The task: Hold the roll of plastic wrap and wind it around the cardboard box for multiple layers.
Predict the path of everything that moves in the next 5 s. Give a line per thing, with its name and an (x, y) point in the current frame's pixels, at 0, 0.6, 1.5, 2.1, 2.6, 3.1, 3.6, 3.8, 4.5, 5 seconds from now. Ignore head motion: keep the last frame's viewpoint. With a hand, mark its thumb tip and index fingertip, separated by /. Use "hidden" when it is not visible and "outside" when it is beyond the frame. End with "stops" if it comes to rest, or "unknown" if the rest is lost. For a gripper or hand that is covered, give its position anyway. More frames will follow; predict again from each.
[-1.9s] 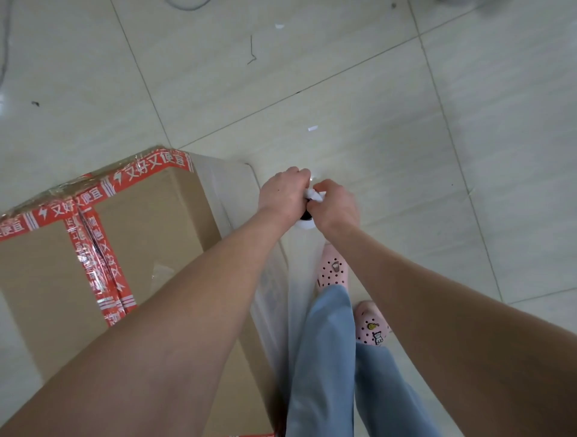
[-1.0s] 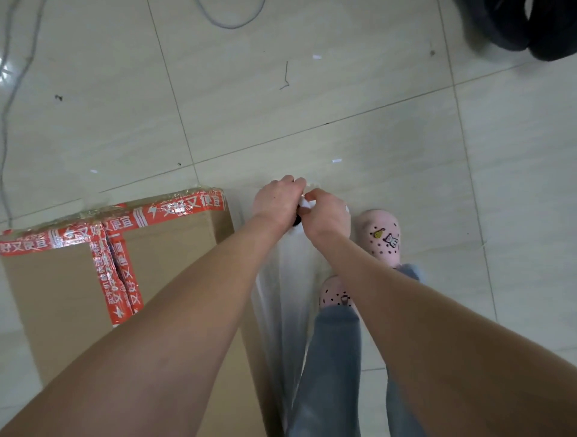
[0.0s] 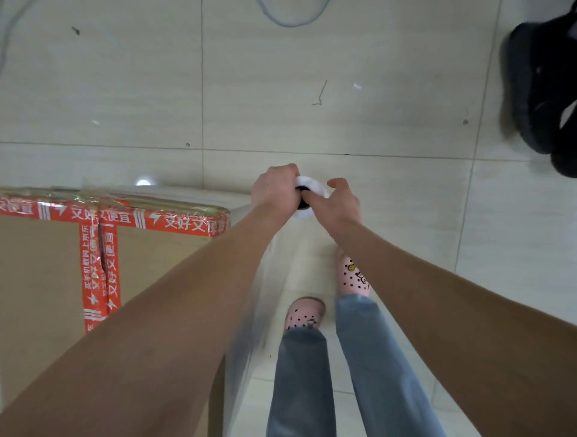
roll of plastic wrap: (305, 197) (263, 178) (238, 143) (208, 112) (204, 108) (185, 83) (174, 77) (143, 71) (120, 82) (95, 83)
left hand: (287, 183)/(292, 179) (248, 172)/(245, 168) (228, 135)/(226, 118) (200, 111)/(190, 110) (186, 89)/(190, 86) (181, 83)/(171, 89) (158, 74)/(161, 76) (134, 78)/(127, 82) (109, 88)/(107, 89) (87, 94)/(86, 98)
right hand: (308, 192)/(327, 182) (266, 173)/(273, 163) (234, 136)/(240, 125) (209, 93)/(214, 85) (203, 85)/(205, 82) (182, 65)/(188, 56) (164, 61)/(166, 57) (133, 55)/(139, 51) (106, 68)/(112, 66) (81, 76)/(106, 61)

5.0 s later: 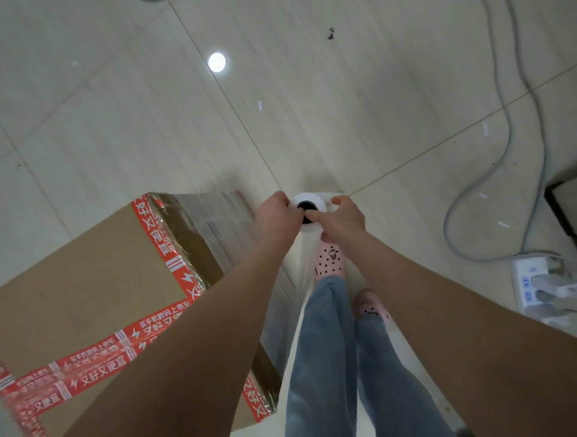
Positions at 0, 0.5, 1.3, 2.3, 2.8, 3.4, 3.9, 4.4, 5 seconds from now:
roll of plastic wrap: (307, 213) (295, 180) (295, 164) (263, 132) (213, 112) (208, 105) (156, 85) (120, 67) (123, 50)
left hand: (293, 208)/(289, 212) (281, 173)/(285, 170) (284, 155)/(285, 145) (249, 120)/(249, 116) (204, 110)/(205, 129) (189, 102)/(197, 96) (153, 88)/(150, 95) (114, 70)/(126, 89) (107, 48)/(116, 51)
right hand: (307, 212)/(331, 198) (301, 175)/(302, 161) (303, 159)/(293, 149) (262, 123)/(264, 112) (210, 100)/(219, 90) (208, 98)/(206, 95) (154, 71)/(164, 66) (108, 51)/(124, 42) (115, 35)/(121, 42)

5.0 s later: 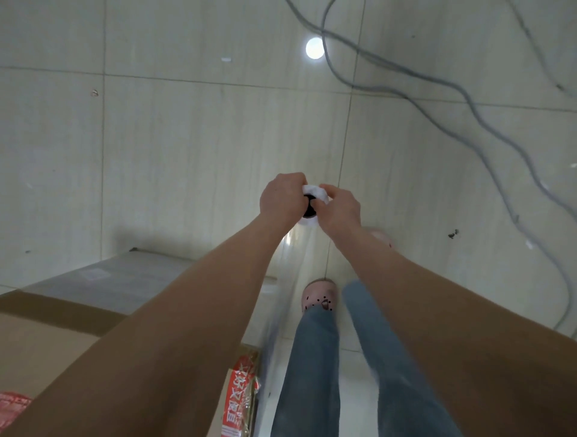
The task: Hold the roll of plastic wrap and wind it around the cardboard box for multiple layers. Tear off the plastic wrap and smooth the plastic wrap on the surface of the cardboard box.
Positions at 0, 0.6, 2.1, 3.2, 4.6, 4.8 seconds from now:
roll of plastic wrap: (310, 205) (297, 177) (308, 212) (319, 204) (322, 205) (323, 207)
left hand: (298, 194)/(301, 191) (290, 180)/(277, 177) (291, 212)/(257, 198) (278, 206)/(278, 198) (273, 224)/(278, 224) (283, 223)/(257, 216)
right hand: (317, 200)/(314, 196) (307, 172)/(301, 164) (290, 212)/(259, 193) (288, 207)/(266, 191) (292, 211)/(275, 168) (297, 204)/(275, 176)

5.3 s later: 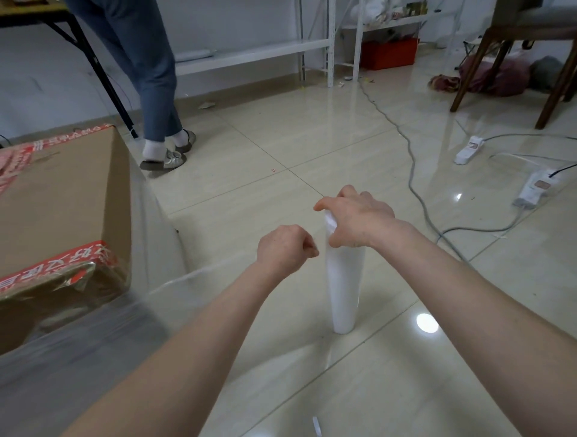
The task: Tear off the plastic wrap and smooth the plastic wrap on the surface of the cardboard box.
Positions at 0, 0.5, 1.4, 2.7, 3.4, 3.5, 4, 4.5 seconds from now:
roll of plastic wrap: (344, 272) (342, 277) (349, 257) (352, 249) (352, 248) stops
left hand: (306, 249)/(314, 251) (306, 247)/(310, 255) (308, 234)/(313, 238) (299, 245)/(303, 250) (328, 258)/(326, 228) (326, 259)/(322, 233) (308, 260)/(315, 263) (308, 266)/(305, 263)
right hand: (333, 236)/(314, 202) (316, 238)/(315, 240) (331, 228)/(338, 195) (330, 236)/(319, 225) (328, 244)/(325, 251) (327, 243)/(324, 250) (335, 246)/(333, 252) (326, 266)/(319, 244)

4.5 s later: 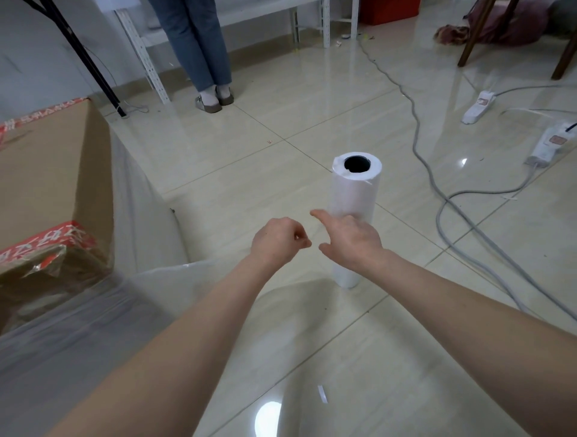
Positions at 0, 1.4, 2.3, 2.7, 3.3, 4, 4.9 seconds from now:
left hand: (306, 239)/(303, 236) (293, 250)/(293, 257) (313, 250)/(320, 252) (303, 263)/(311, 268) (275, 265)/(282, 262) (313, 265)/(314, 269) (275, 259)/(274, 246)
right hand: (326, 237)/(318, 214) (319, 254)/(308, 226) (332, 245)/(324, 244) (333, 248)/(328, 251) (315, 265)/(315, 262) (323, 257)/(322, 265) (320, 267)/(323, 268)

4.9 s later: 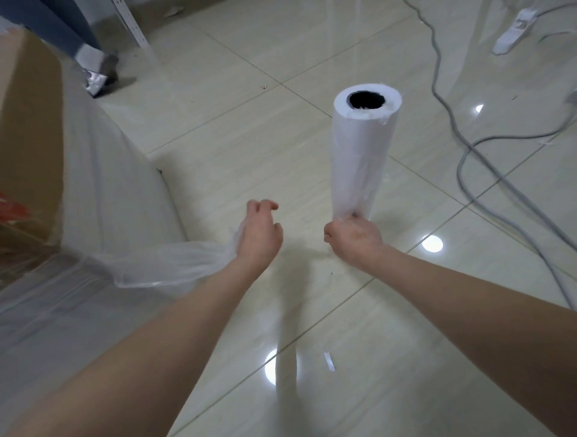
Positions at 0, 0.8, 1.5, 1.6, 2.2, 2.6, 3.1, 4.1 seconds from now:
roll of plastic wrap: (360, 162) (357, 164) (357, 163) (357, 163) (356, 165) (353, 167) (355, 166) (352, 178)
left hand: (274, 223)/(273, 208) (304, 247)/(305, 251) (266, 250)/(272, 250) (275, 251)/(279, 252) (316, 243)/(317, 210) (312, 257)/(317, 264) (309, 252)/(313, 264) (307, 235)/(299, 209)
right hand: (326, 230)/(329, 231) (326, 233)/(328, 239) (325, 235)/(322, 238) (310, 237)/(301, 215) (325, 246)/(328, 246) (329, 254)/(313, 239) (331, 250)/(326, 248) (373, 244)/(371, 233)

